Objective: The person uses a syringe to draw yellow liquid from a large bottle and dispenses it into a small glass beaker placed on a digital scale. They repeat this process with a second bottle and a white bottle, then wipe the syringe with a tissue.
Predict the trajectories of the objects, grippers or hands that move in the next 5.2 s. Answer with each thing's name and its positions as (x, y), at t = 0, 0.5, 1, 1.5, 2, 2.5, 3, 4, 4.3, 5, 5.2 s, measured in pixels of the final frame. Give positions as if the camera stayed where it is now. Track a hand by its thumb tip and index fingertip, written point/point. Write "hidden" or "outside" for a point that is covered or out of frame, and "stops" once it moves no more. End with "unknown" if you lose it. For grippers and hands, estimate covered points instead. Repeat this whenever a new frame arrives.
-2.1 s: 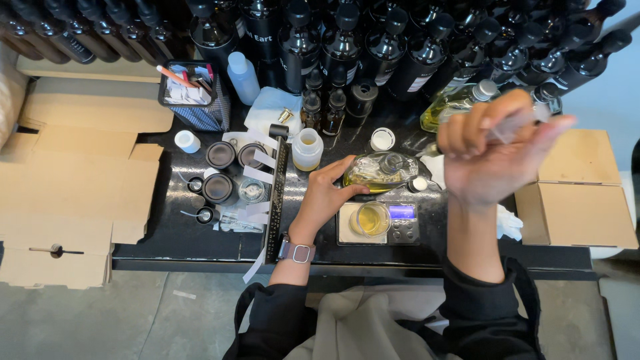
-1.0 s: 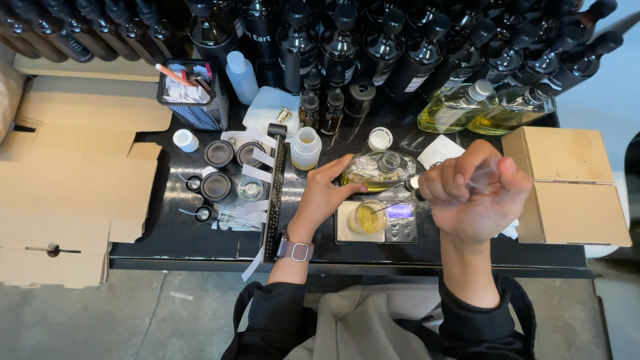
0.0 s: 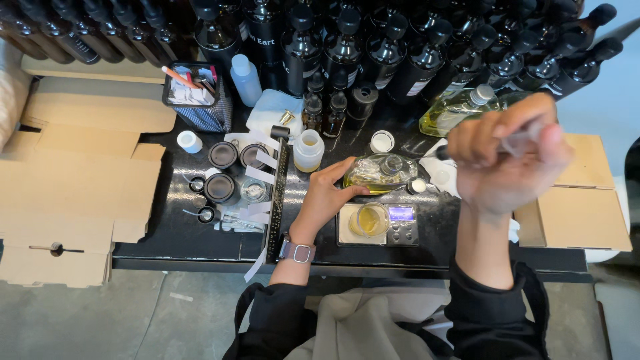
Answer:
clear plastic syringe with needle: (480, 147) (415, 139) (423, 137) (531, 178) (450, 195) (448, 195) (484, 193) (509, 156) (529, 177) (466, 216) (450, 216)
right hand: (553, 131)/(505, 145) (449, 118)/(426, 114) (463, 109)/(425, 118) outside/(574, 185) (507, 176)/(461, 185) (490, 179)/(465, 183) (558, 175)/(523, 189) (593, 147)/(540, 146) (627, 185)/(565, 175) (459, 248)/(445, 250) (453, 251)/(439, 252)

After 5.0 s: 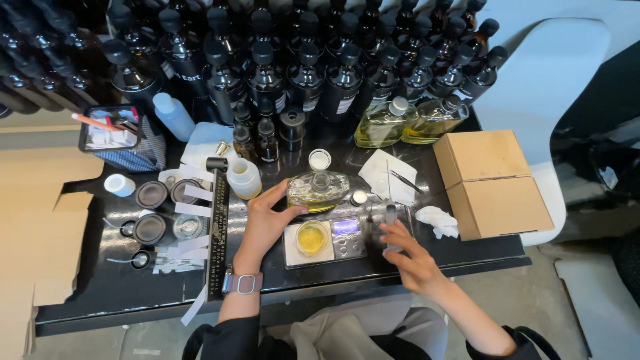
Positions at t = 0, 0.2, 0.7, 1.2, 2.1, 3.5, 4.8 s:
silver screw cap: (358, 198) (358, 198) (358, 198) (364, 174) (323, 175) stops
right hand: (393, 253)/(381, 257) (390, 256)/(378, 260) (389, 210)/(379, 202) (360, 183)/(356, 165) (314, 189)/(311, 169) (309, 189)/(321, 169) (311, 188)/(323, 162)

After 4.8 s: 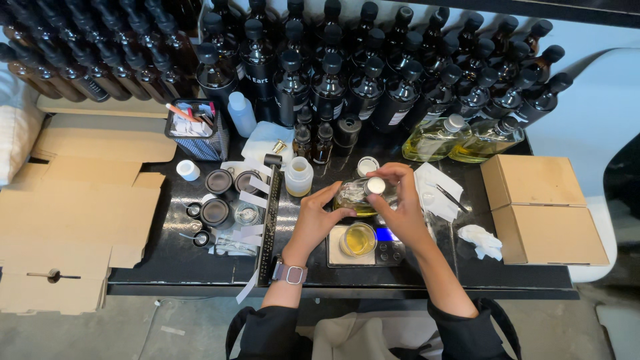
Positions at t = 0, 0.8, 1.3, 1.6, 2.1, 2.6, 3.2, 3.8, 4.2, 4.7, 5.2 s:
clear plastic syringe with needle: (434, 246) (434, 246) (434, 246) (434, 246) (434, 246) (434, 246) (434, 246) (427, 242) (476, 234) (451, 200) (380, 164)
flat glass bottle of yellow liquid: (362, 197) (362, 196) (365, 191) (394, 140) (386, 135) stops
silver screw cap: (376, 186) (375, 185) (389, 174) (416, 117) (399, 117) (398, 119) stops
white plastic bottle: (298, 177) (298, 177) (298, 177) (298, 177) (298, 177) (298, 177) (298, 177) (318, 183) (348, 196) (352, 200) (354, 202)
left hand: (355, 214)/(344, 184) (355, 212)/(344, 182) (362, 217)/(342, 174) (364, 217)/(351, 181) (357, 210)/(353, 186) (354, 206)/(353, 185) (320, 187)/(280, 173) (332, 193)/(306, 165) (355, 214)/(347, 181) (357, 219)/(350, 183) (362, 220)/(351, 185)
right hand: (366, 196)/(379, 173) (363, 192)/(367, 176) (382, 186)/(379, 166) (407, 129)/(406, 109) (396, 126)/(393, 112) (395, 127)/(393, 113) (454, 240)/(431, 236) (445, 279)/(426, 269) (497, 250)/(492, 252) (488, 200)/(478, 197) (400, 146)/(380, 147)

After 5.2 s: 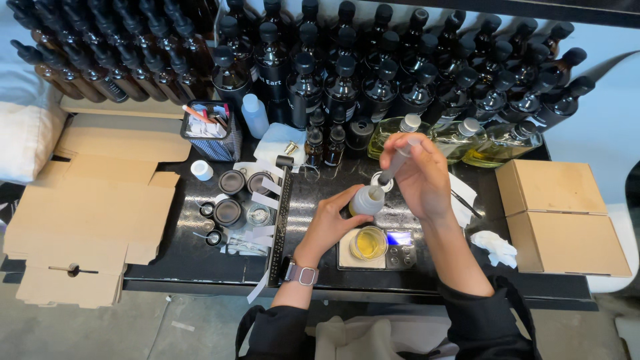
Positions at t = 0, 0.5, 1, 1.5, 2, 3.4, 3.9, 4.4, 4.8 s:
clear plastic syringe with needle: (396, 163) (388, 160) (392, 160) (518, 176) (451, 189) (493, 174) (413, 166) (420, 166) (408, 161)
right hand: (416, 146)/(396, 147) (403, 139)/(384, 134) (411, 138)/(389, 155) (608, 170)/(545, 176) (499, 161)/(460, 195) (567, 154)/(526, 165) (449, 150)/(420, 150) (453, 147)/(424, 151) (442, 140)/(414, 141)

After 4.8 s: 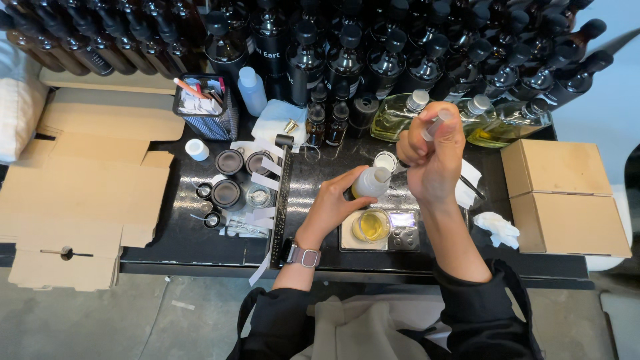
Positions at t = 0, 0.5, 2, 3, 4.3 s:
clear plastic syringe with needle: (420, 140) (418, 142) (422, 150) (453, 200) (438, 227)
white plastic bottle: (371, 183) (372, 183) (373, 184) (372, 184) (359, 173)
right hand: (459, 117)/(428, 118) (457, 120)/(422, 123) (461, 129)/(417, 148) (493, 181)/(458, 207) (454, 253)/(437, 257)

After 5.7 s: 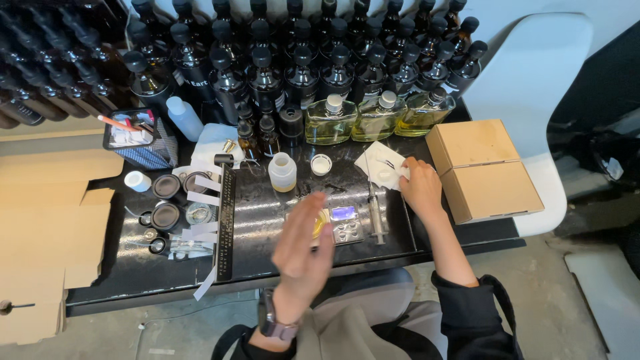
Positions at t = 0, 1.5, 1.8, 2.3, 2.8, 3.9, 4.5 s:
crumpled white tissue: (405, 174) (405, 177) (402, 174) (410, 153) (393, 158) stops
left hand: (328, 224)/(324, 201) (439, 230)/(421, 198) (443, 230)/(417, 201) (443, 228)/(418, 194) (442, 228)/(418, 198) (439, 228)/(416, 195) (441, 235)/(424, 199)
right hand: (409, 179)/(406, 167) (409, 180)/(406, 174) (403, 176)/(406, 178) (411, 152)/(408, 147) (396, 160)/(393, 158) stops

